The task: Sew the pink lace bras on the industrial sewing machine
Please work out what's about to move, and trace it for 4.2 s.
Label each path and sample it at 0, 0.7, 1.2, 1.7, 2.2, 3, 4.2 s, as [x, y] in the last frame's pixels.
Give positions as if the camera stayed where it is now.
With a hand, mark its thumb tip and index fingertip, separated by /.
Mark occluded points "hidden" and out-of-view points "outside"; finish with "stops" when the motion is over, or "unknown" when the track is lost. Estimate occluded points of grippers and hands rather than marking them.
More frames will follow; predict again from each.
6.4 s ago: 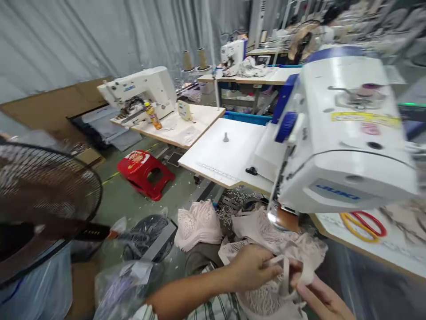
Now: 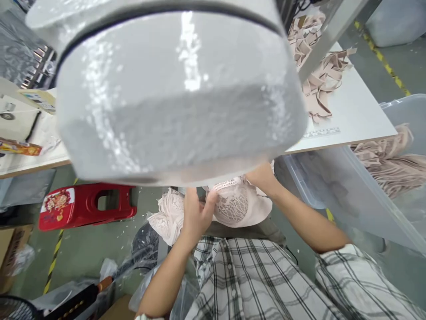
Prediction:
pink lace bra: [238, 203] [231, 204] [231, 201] [243, 228] [190, 248] [211, 231] [220, 227]
left hand: [213, 190]/[206, 180] [209, 187]/[205, 184] [209, 188]/[203, 180] [218, 210]/[222, 203] [62, 209]/[76, 208] [200, 223]/[202, 230] [219, 227]/[213, 236]
right hand: [231, 151]/[229, 149] [230, 182]/[236, 176] [230, 183]/[236, 174] [240, 205]/[237, 204] [232, 226]/[239, 226] [216, 225]/[223, 223] [216, 229]/[222, 231]

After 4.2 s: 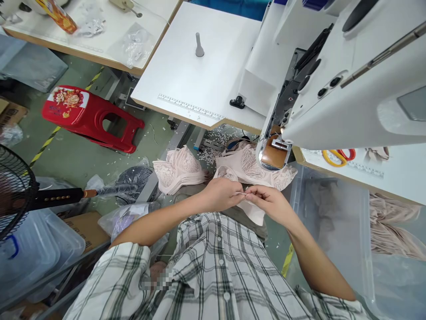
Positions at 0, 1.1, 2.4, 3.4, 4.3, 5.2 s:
pink lace bra: [245, 196] [238, 180] [244, 178] [247, 176] [258, 177] [259, 174]
left hand: [243, 195]/[234, 200] [243, 209]/[247, 205] [259, 190]/[256, 188] [260, 185]/[256, 187] [268, 189]/[264, 191] [274, 181]/[264, 185]
right hand: [245, 195]/[244, 200] [241, 214]/[240, 209] [259, 190]/[257, 193] [264, 189]/[260, 190] [271, 191]/[269, 187] [275, 186]/[271, 188]

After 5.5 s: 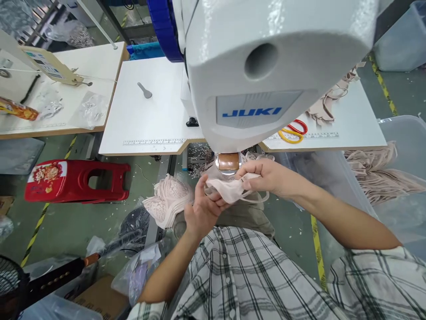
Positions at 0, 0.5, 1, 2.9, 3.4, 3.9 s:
pink lace bra: [230, 188] [216, 167] [220, 166] [212, 164] [216, 169] [220, 168]
left hand: [182, 201]/[206, 171] [222, 188]/[226, 174] [221, 181]/[229, 166] [226, 175]/[225, 160] [228, 175]/[226, 160] [230, 175]/[228, 158]
right hand: [242, 187]/[237, 187] [239, 164]/[247, 167] [236, 160]/[232, 159] unknown

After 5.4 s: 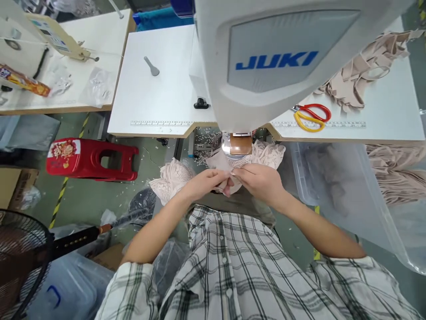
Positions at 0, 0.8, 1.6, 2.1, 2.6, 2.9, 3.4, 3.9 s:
pink lace bra: [225, 171] [222, 169] [222, 167] [225, 169] [217, 169] [217, 169] [213, 170] [211, 169]
red and yellow scissors: [309, 116] [309, 116] [309, 116] [305, 119] [264, 190] [242, 185] [248, 189] [230, 183]
left hand: [232, 172]/[229, 189] [225, 171]/[223, 182] [228, 168]/[223, 182] [223, 165]/[218, 177] [220, 163]/[222, 178] [222, 167]/[223, 179] [214, 164]/[214, 174] [215, 166]/[214, 178]
right hand: [236, 174]/[233, 178] [232, 172]/[232, 173] [229, 175]/[225, 176] [306, 115]/[304, 114] [272, 198]/[270, 184] [250, 191]/[247, 180] [259, 199]/[253, 182] [238, 189]/[236, 176]

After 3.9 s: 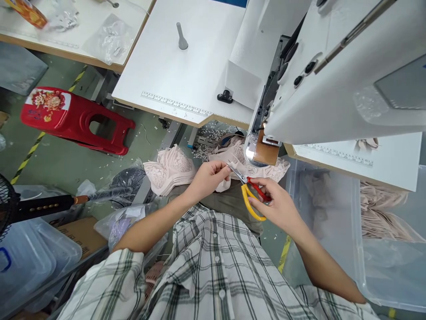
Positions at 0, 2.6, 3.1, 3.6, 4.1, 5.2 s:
pink lace bra: [226, 169] [244, 152] [245, 151] [247, 153] [248, 151] [262, 160]
red and yellow scissors: [251, 191] hidden hidden hidden [365, 134] [365, 134]
left hand: [233, 168]/[227, 180] [253, 170]/[265, 149] [254, 170]/[269, 148] [254, 170]/[271, 147] [254, 170]/[272, 150] [265, 193]/[279, 164]

